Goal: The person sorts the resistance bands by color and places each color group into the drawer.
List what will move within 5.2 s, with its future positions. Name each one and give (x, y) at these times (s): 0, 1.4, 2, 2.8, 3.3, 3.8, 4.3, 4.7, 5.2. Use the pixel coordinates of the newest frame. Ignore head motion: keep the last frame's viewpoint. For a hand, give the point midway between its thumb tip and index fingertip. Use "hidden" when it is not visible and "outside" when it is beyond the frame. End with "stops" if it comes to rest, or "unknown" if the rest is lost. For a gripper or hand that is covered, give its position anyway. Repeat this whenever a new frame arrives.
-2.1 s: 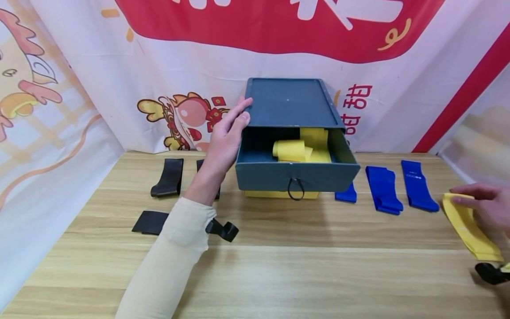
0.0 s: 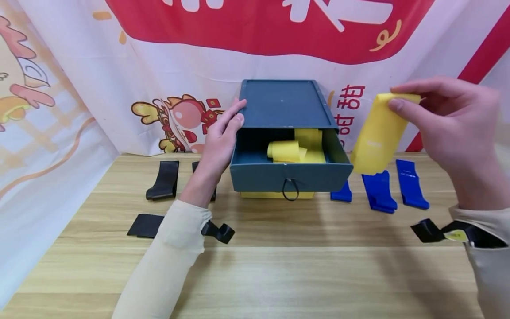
yellow resistance band: (381, 135) (286, 119) (262, 130) (262, 149) (260, 151) stops
right hand: (387, 92) (275, 71) (252, 94) (258, 138) (259, 145) (261, 143) (263, 133) (276, 141) (292, 186)

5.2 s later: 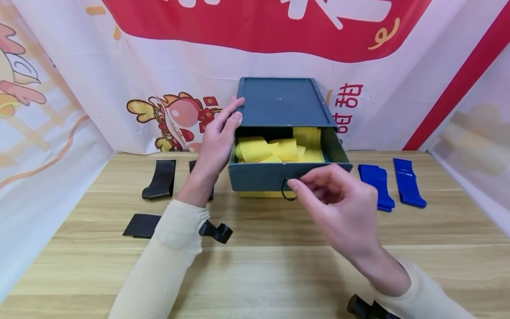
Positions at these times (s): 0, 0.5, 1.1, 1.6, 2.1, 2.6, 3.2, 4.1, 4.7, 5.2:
yellow resistance band: (257, 151) (257, 151) (257, 150) (257, 139) hidden hidden hidden hidden hidden hidden
dark teal drawer with black loop handle: (288, 175) (289, 174) (290, 173) (287, 159) (284, 141) stops
dark teal drawer with thin loop handle: hidden hidden hidden hidden (277, 168) (277, 168) (277, 168) (279, 169) (281, 185) (283, 200)
right hand: (290, 185) (284, 191) (284, 189) (281, 174) (280, 153) (279, 150) (278, 174) (279, 178) (280, 197) (282, 213)

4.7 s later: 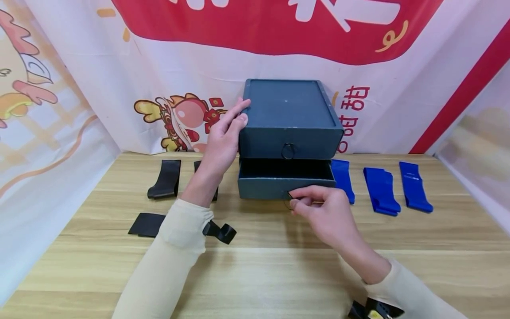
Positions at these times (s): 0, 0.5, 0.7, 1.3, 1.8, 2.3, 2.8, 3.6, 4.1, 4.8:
dark teal drawer with thin loop handle: (286, 187) (287, 202) (288, 206) stops
right hand: (285, 199) (287, 215) (286, 218) (285, 219) (309, 201) (347, 169) (338, 184) (336, 194) (335, 193) (347, 170)

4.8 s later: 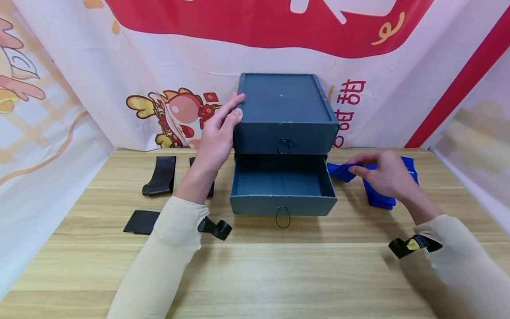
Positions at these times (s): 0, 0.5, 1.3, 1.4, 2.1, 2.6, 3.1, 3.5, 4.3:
blue resistance band: (342, 172) (345, 170) (343, 141) (337, 141) (307, 162) (306, 181) (303, 180) stops
right hand: (342, 165) (348, 145) (352, 108) (348, 107) (311, 141) (307, 168) (302, 173) (301, 174) (336, 162)

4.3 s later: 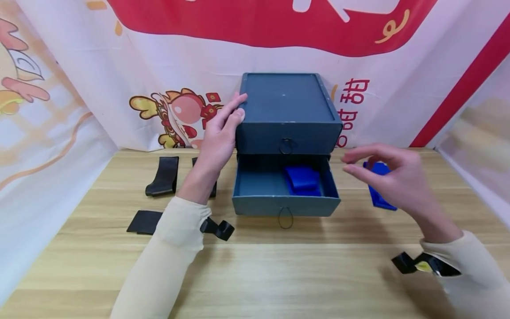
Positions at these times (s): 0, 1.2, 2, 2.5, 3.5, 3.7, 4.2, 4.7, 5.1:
blue resistance band: (380, 191) (380, 191) (380, 184) (380, 184) (383, 183) (379, 185) (370, 189) (368, 189) (369, 171)
right hand: (339, 162) (380, 196) (375, 204) (375, 202) (386, 171) (387, 166) (383, 165) (380, 160) (382, 131)

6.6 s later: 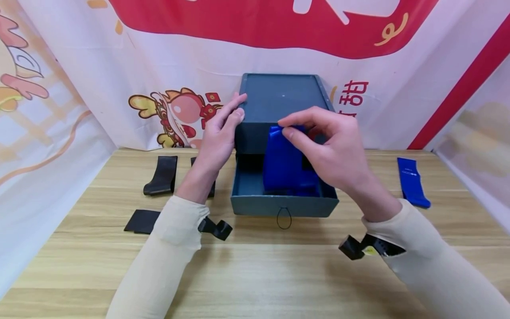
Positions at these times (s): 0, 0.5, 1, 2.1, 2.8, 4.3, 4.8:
blue resistance band: (284, 161) (276, 173) (273, 181) (268, 182) (266, 176) stops
right hand: (279, 127) (271, 147) (269, 168) (273, 175) (279, 169) (408, 174) (406, 190)

